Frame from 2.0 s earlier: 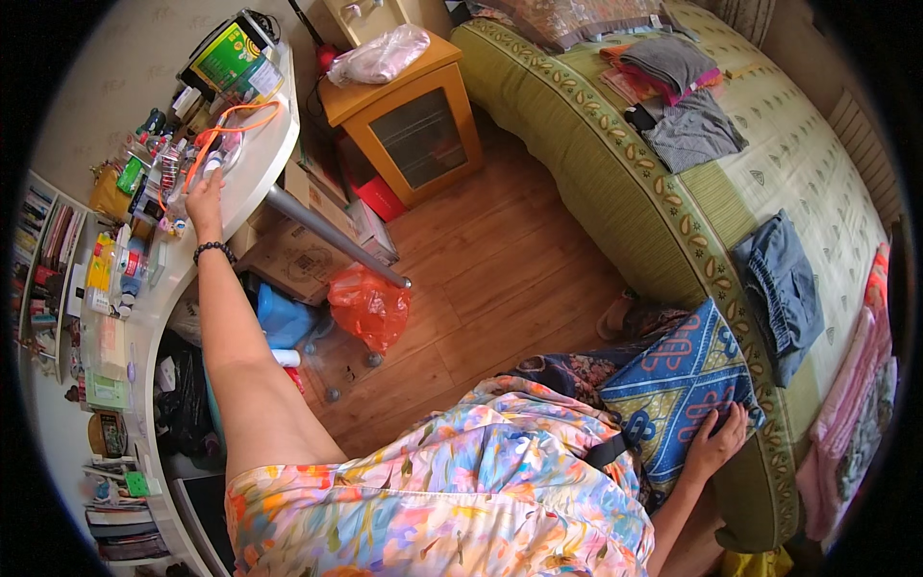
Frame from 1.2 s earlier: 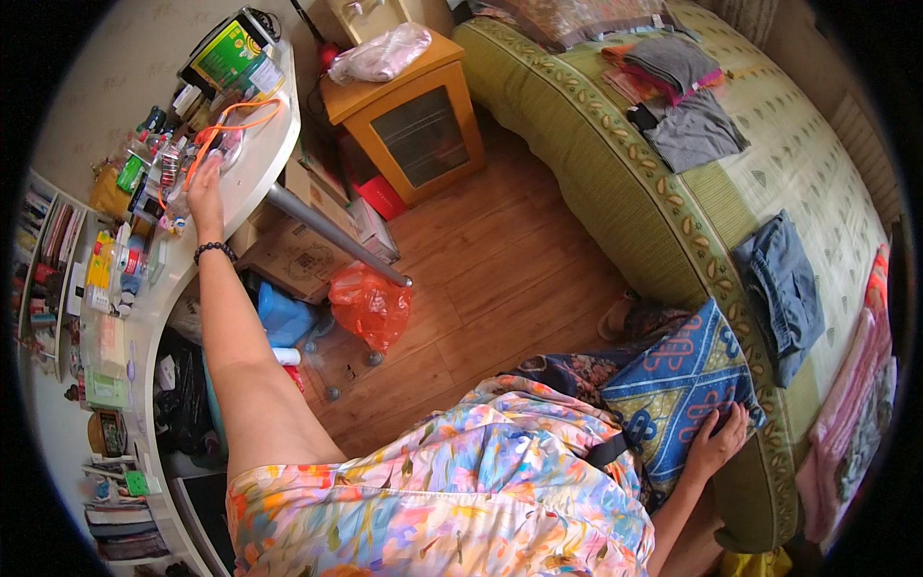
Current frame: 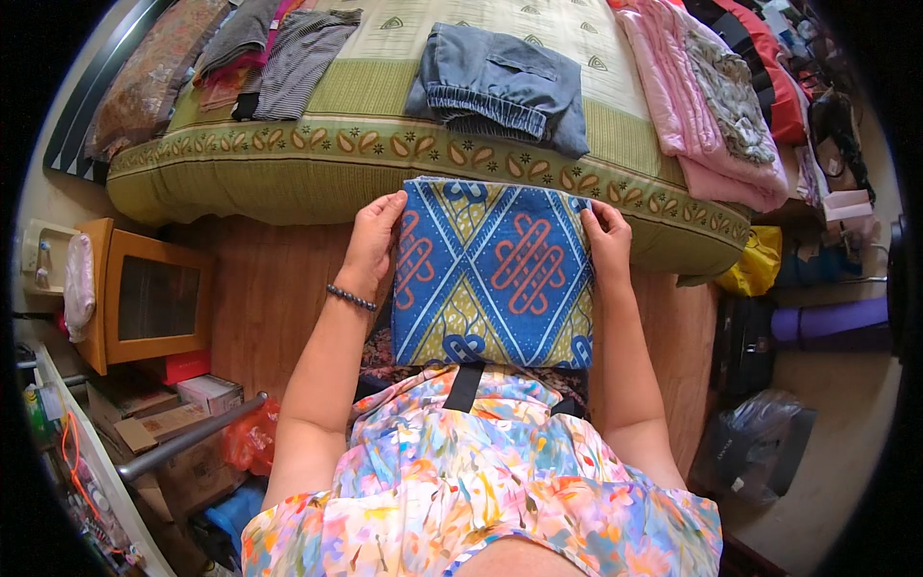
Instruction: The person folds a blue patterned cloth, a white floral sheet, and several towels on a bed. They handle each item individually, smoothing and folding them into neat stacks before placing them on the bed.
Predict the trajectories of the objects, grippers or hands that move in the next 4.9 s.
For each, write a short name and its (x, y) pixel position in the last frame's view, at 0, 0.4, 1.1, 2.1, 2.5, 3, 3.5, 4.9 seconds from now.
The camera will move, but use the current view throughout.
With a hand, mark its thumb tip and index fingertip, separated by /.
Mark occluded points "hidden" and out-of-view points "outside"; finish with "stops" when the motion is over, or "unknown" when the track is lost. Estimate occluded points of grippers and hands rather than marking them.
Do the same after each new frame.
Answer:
blue patterned cloth: (493, 274) (497, 273) (494, 275) (497, 274) (495, 273) (496, 270) (496, 267) (493, 59)
left hand: (398, 194)/(412, 196) (407, 180)/(407, 175) (406, 189)/(412, 187) (397, 271)/(403, 267) (388, 277)/(397, 280) (403, 345)/(403, 347) (401, 331)/(403, 331) (407, 37)/(424, 26)
right hand: (587, 210)/(588, 202) (596, 203)/(592, 206) (598, 235)/(593, 234) (580, 367)/(580, 364) (583, 361)/(587, 357) (583, 363)/(581, 355) (584, 362)/(583, 356) (615, 121)/(625, 83)

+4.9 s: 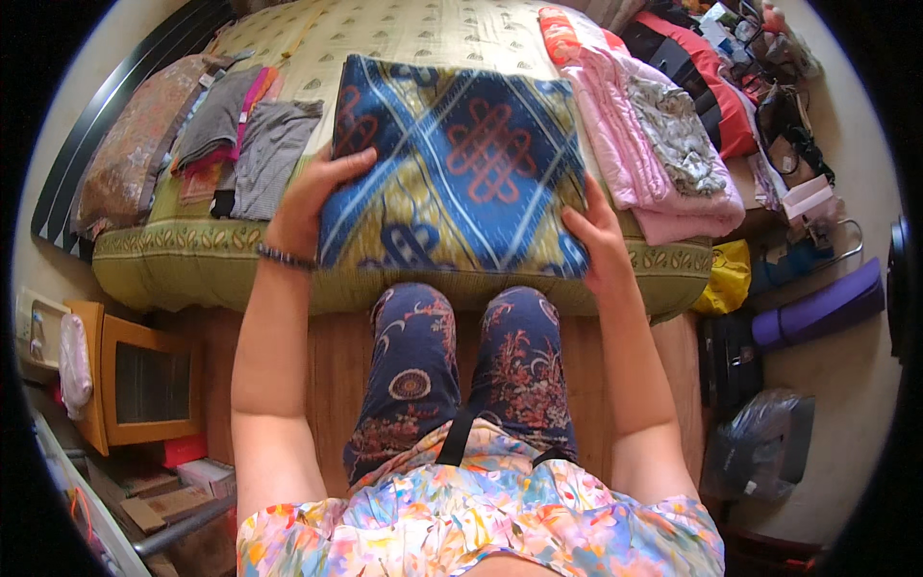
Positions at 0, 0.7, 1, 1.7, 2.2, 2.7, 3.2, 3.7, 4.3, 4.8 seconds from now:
blue patterned cloth: (453, 170) (449, 173) (436, 178) (414, 159) (312, 167) stops
folded blue denim trousers: (460, 177) (460, 177) (460, 177) (495, 194) (368, 176) (384, 161) stops
white floral sheet: (674, 136) (674, 136) (675, 138) (670, 134) (675, 117) (593, 239) (481, 349) (444, 383) (423, 383) (426, 387)
left hand: (374, 154)/(387, 136) (433, 170)/(418, 146) (378, 150)/(375, 157) (362, 134)/(364, 128) (301, 163)/(293, 144) (401, 248)/(464, 240) (382, 294)/(407, 289) (274, 360)/(317, 326) (260, 393)/(278, 364) (261, 381)/(272, 356)
right hand: (567, 209)/(573, 166) (534, 174)/(548, 155) (696, 186)/(713, 195) (683, 158)/(680, 161) (702, 130)/(700, 124) (686, 235)/(669, 203) (571, 366)/(568, 341) (576, 444)/(562, 438) (569, 414)/(562, 399) (577, 335)/(583, 321)

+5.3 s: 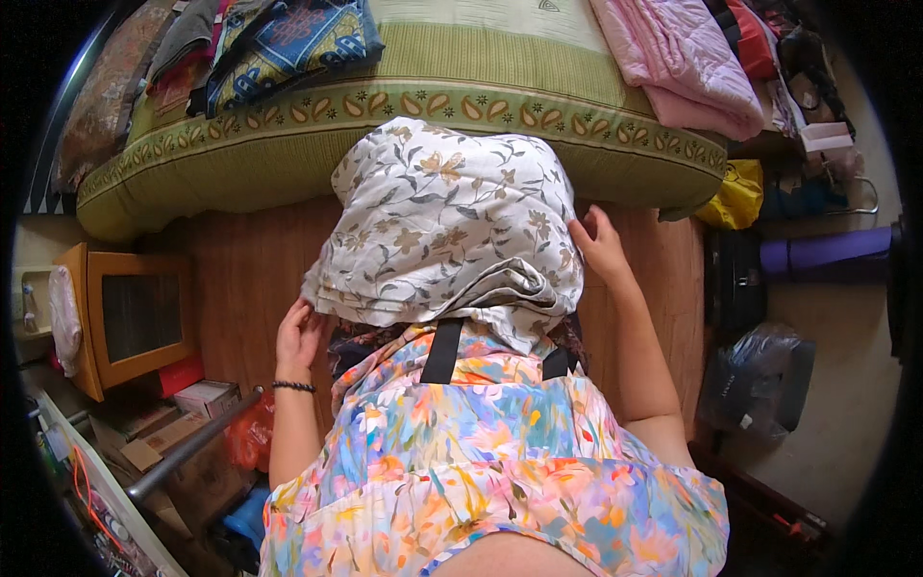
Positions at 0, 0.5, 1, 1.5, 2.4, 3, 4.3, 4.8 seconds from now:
white floral sheet: (450, 231) (460, 229) (452, 223) (449, 214) (463, 218) (438, 178) (448, 78) (451, 101)
left hand: (297, 300)/(300, 288) (335, 147)/(362, 155) (293, 154)/(321, 152) (307, 149)/(305, 132) (311, 160)/(317, 159) (224, 125)/(215, 97) (313, 137)/(320, 132) (322, 167)/(326, 161)
right hand: (570, 218)/(581, 207) (575, 166)/(560, 164) (614, 155)/(607, 153) (626, 154)/(621, 150) (631, 150)/(625, 148) (686, 125)/(679, 117) (643, 137)/(638, 129) (586, 167)/(565, 165)

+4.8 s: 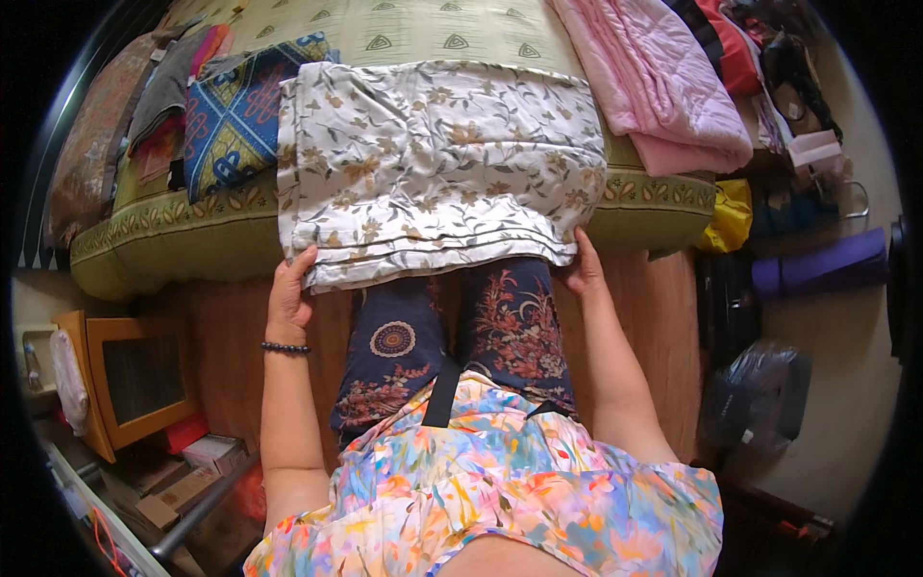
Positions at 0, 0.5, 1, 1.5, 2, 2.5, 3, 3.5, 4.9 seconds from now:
white floral sheet: (440, 170) (452, 170) (448, 175) (445, 169) (430, 165) (421, 164) (408, 164) (406, 163) (402, 156)
left hand: (313, 249)/(316, 240) (288, 227)/(301, 216) (305, 254)/(310, 244) (300, 262)/(299, 250) (301, 253)/(307, 246) (302, 257)/(293, 248) (339, 246)/(345, 244) (321, 245)/(331, 239) (353, 213)/(365, 201)
right hand: (578, 226)/(557, 223) (617, 189)/(602, 180) (601, 226)/(599, 227) (602, 230)/(602, 222) (394, 238)/(389, 212) (358, 205)/(350, 193) (395, 143)/(396, 132) (345, 251)/(346, 240) (478, 139)/(478, 126)

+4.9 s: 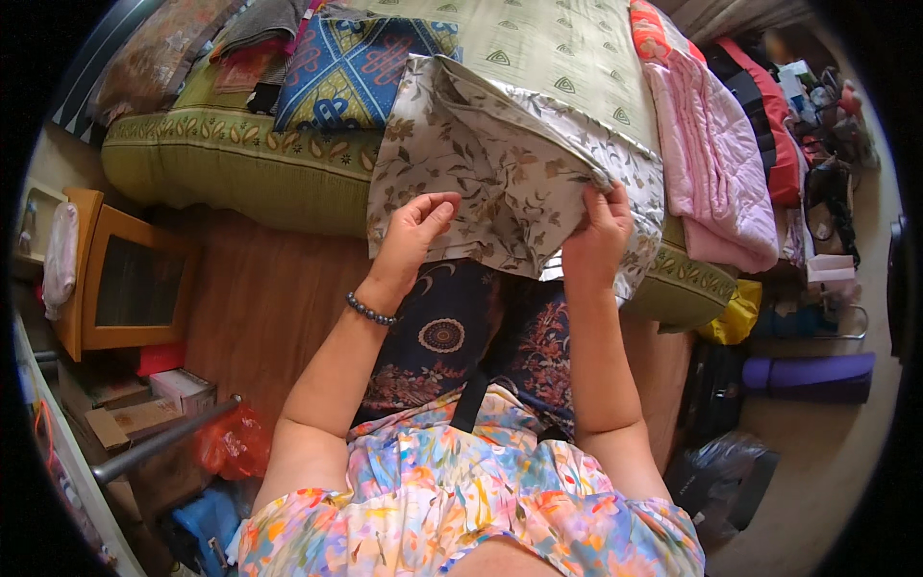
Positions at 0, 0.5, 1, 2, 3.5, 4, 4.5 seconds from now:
white floral sheet: (516, 173) (526, 176) (562, 192) (640, 204) hidden hidden (492, 81)
left hand: (449, 206)/(458, 199) (428, 125)/(406, 101) (443, 189)/(452, 192) (448, 158)/(456, 156) unknown
right hand: (587, 185)/(591, 174) (623, 196)/(629, 183) (740, 190)/(743, 181) (887, 215)/(884, 200) unknown

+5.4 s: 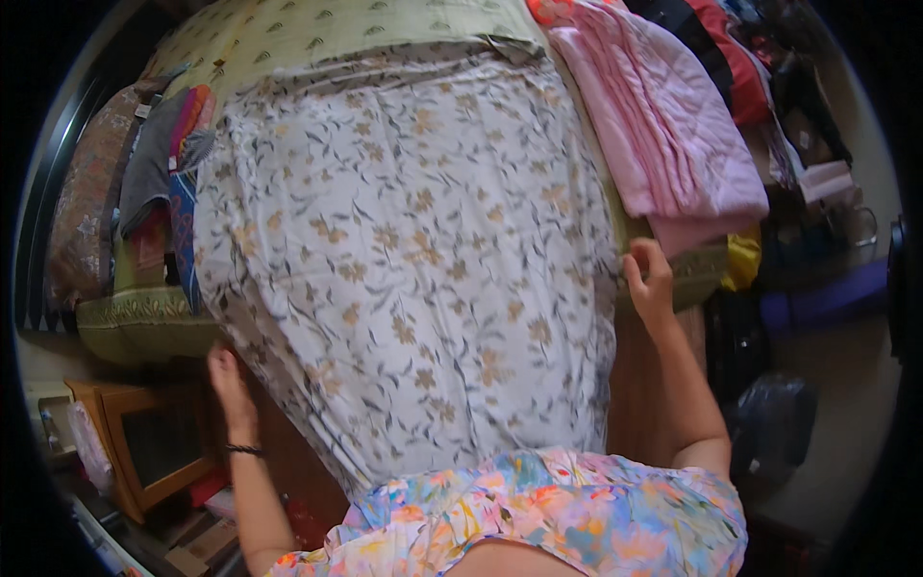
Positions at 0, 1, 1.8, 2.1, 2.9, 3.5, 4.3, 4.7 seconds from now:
white floral sheet: (411, 260) (464, 428) (430, 315) (480, 429) (492, 357) (477, 342) (495, 338) (480, 332)
left hand: (224, 352)/(225, 339) (229, 525)/(223, 485) (218, 477)/(224, 453) (203, 549)/(171, 540) (618, 490)/(628, 451) (598, 441)/(606, 433) (632, 441)/(641, 432) (622, 442)/(639, 438)
right hand: (630, 256)/(636, 248) (715, 423)/(708, 387) (570, 380)/(564, 367) (668, 445)/(673, 415) (632, 463)/(622, 453) (621, 461)/(624, 448) (650, 449)/(652, 444) (639, 445)/(649, 430)

